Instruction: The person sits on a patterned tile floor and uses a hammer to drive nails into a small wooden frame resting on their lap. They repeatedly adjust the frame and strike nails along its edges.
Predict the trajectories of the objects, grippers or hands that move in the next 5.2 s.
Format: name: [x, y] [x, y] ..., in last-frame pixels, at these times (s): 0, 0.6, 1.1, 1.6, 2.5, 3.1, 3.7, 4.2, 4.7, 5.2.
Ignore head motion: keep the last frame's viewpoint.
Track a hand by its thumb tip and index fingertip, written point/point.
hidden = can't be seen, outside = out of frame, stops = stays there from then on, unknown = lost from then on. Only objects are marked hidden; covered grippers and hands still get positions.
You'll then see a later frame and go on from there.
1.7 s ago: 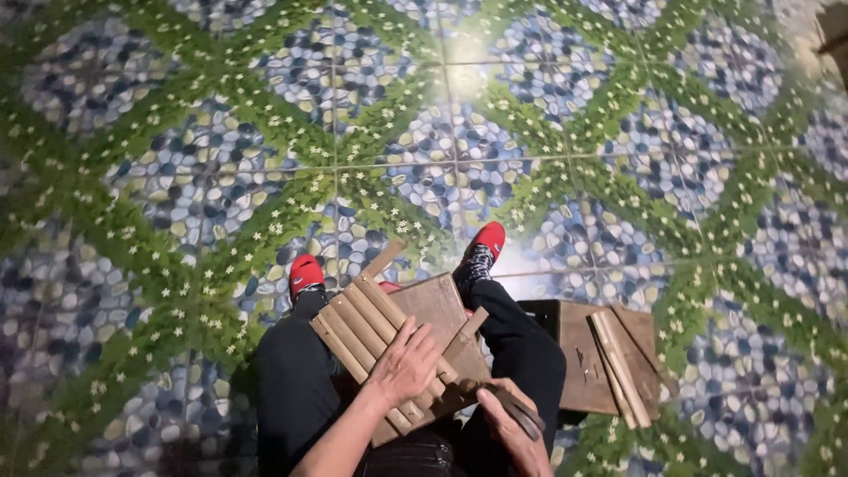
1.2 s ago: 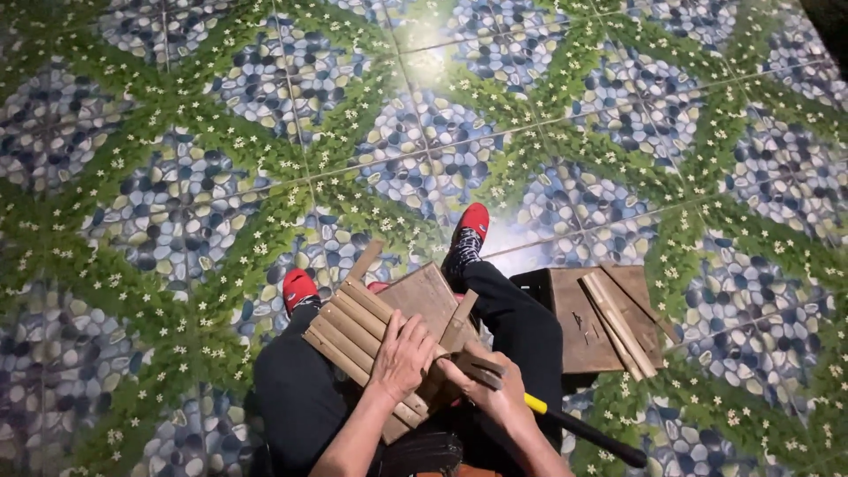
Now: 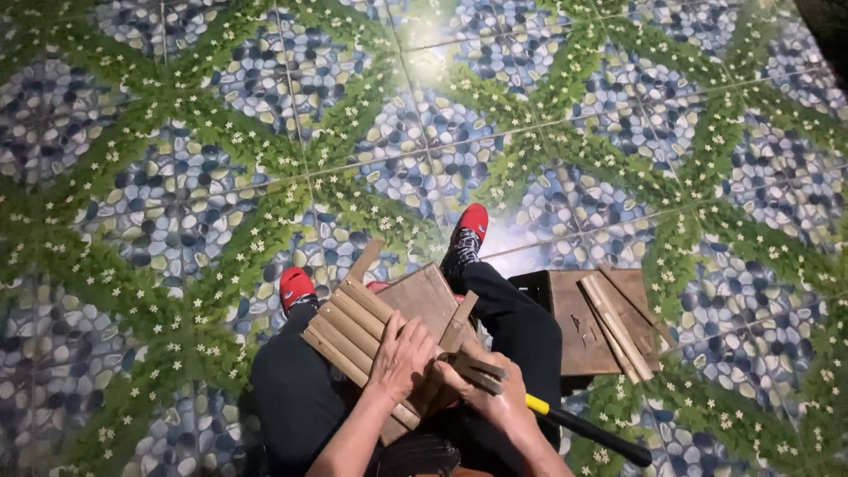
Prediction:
claw hammer with yellow and black handle: [535, 404] [538, 406] [533, 403] [527, 345] [392, 391] [401, 382] stops
left hand: [433, 350]/[429, 347] [432, 348]/[430, 343] [432, 349]/[429, 346] [480, 375]/[473, 303] [415, 401]/[424, 343] [436, 386]/[447, 353] [449, 375]/[452, 350] stops
right hand: [440, 367]/[444, 346] [440, 369]/[468, 372] [436, 369]/[447, 369] [488, 327]/[528, 258] [395, 334]/[385, 291] [393, 335]/[379, 297] stops

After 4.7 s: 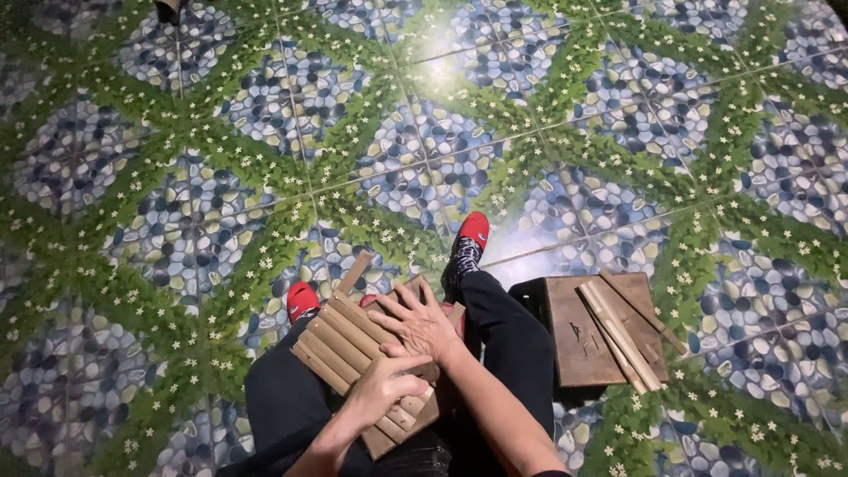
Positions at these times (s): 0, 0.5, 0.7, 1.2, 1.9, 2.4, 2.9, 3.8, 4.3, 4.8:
claw hammer with yellow and black handle: [374, 399] [378, 397] [392, 386] [378, 391] [343, 413] [345, 411] [343, 410] [341, 406] stops
left hand: [421, 386]/[434, 357] [426, 386]/[431, 358] [418, 399]/[430, 349] [426, 386]/[436, 378] [428, 386]/[413, 383] [425, 389]/[413, 379] [440, 374]/[417, 387] [434, 382]/[419, 387] [431, 383]/[417, 388] [430, 379]/[412, 392]
right hand: [383, 345]/[367, 311] [382, 345]/[367, 312] [383, 345]/[367, 311] [381, 347]/[369, 313] [381, 346]/[368, 312] [382, 345]/[367, 312] [381, 346]/[366, 313] [381, 351]/[357, 329] stops

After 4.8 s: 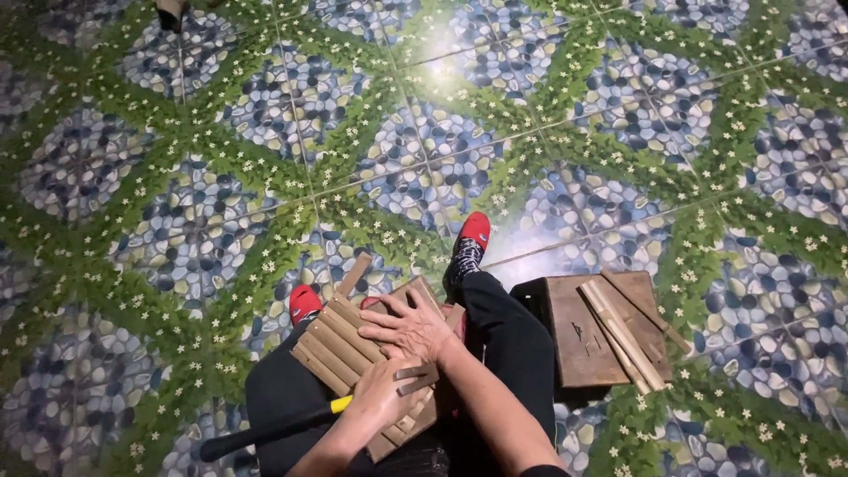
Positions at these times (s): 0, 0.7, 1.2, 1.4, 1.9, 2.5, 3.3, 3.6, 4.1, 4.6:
left hand: [428, 380]/[411, 393] [433, 383]/[413, 394] [423, 382]/[419, 390] [428, 383]/[418, 385] [422, 390]/[415, 387] [425, 391]/[416, 386] [420, 383]/[421, 379] [419, 384]/[421, 381] [420, 387]/[415, 386] [424, 387]/[428, 382]

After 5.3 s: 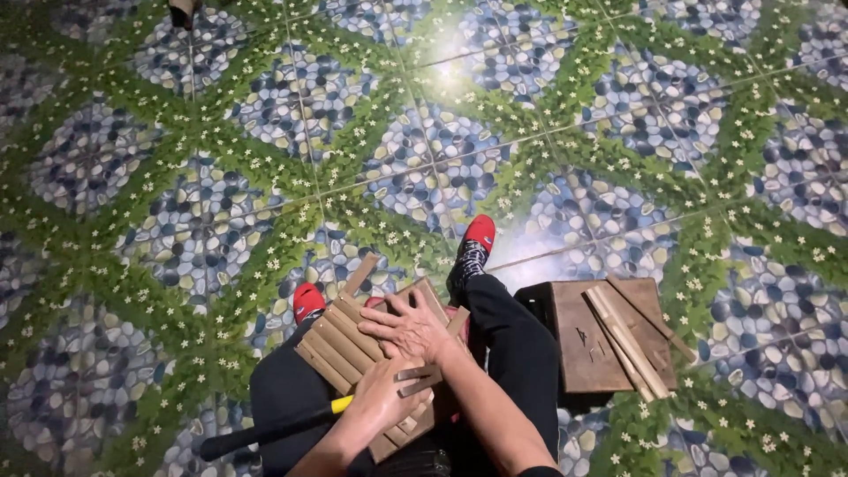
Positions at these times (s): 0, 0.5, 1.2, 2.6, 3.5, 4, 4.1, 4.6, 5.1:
left hand: [427, 389]/[420, 385] [419, 388]/[418, 392] [416, 385]/[417, 381] [418, 391]/[414, 394] [420, 391]/[417, 398] [420, 398]/[417, 397] [409, 395]/[419, 394] [444, 407]/[424, 402] [439, 413]/[425, 400]

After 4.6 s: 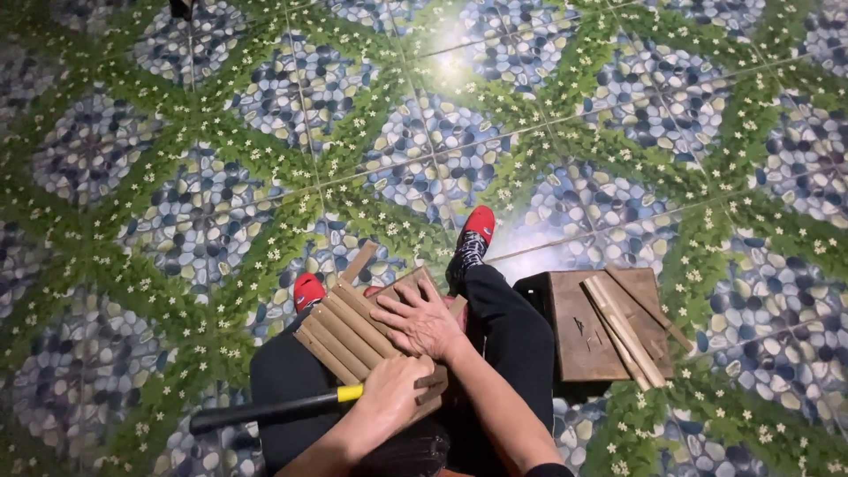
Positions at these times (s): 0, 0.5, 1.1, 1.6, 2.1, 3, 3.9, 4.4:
left hand: [440, 391]/[420, 386] [435, 397]/[422, 384] [440, 381]/[418, 385] [427, 377]/[414, 381] [417, 371]/[413, 377] [442, 377]/[415, 384] [438, 375]/[412, 386] [427, 379]/[417, 379]

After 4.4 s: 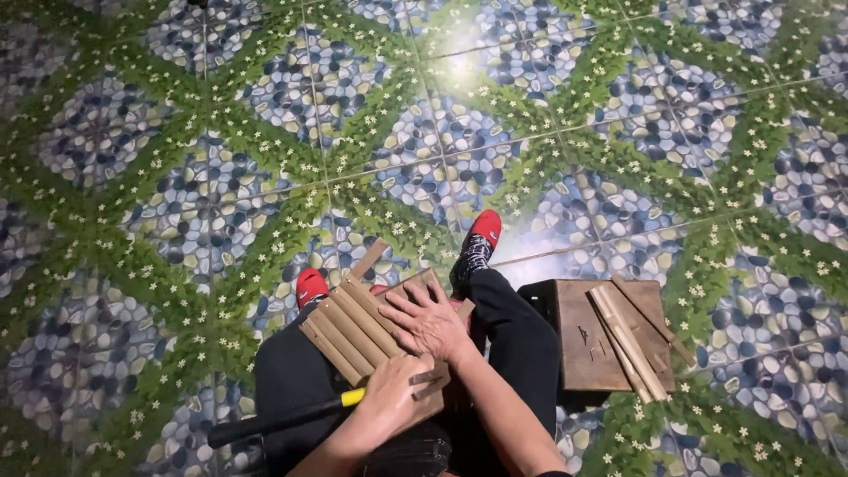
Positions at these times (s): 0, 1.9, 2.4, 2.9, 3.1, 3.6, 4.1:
claw hammer with yellow and black handle: [348, 399] [431, 366] [496, 390] [514, 394] [515, 392] [522, 393] [522, 396]
left hand: [433, 381]/[422, 381] [453, 390]/[443, 320] [459, 331]/[461, 292] [471, 336]/[479, 300] stops
right hand: [395, 331]/[378, 308] [418, 373]/[466, 291] [453, 374]/[456, 363] [444, 370]/[470, 377] [439, 370]/[457, 361] [433, 370]/[453, 367] [434, 371]/[455, 372]

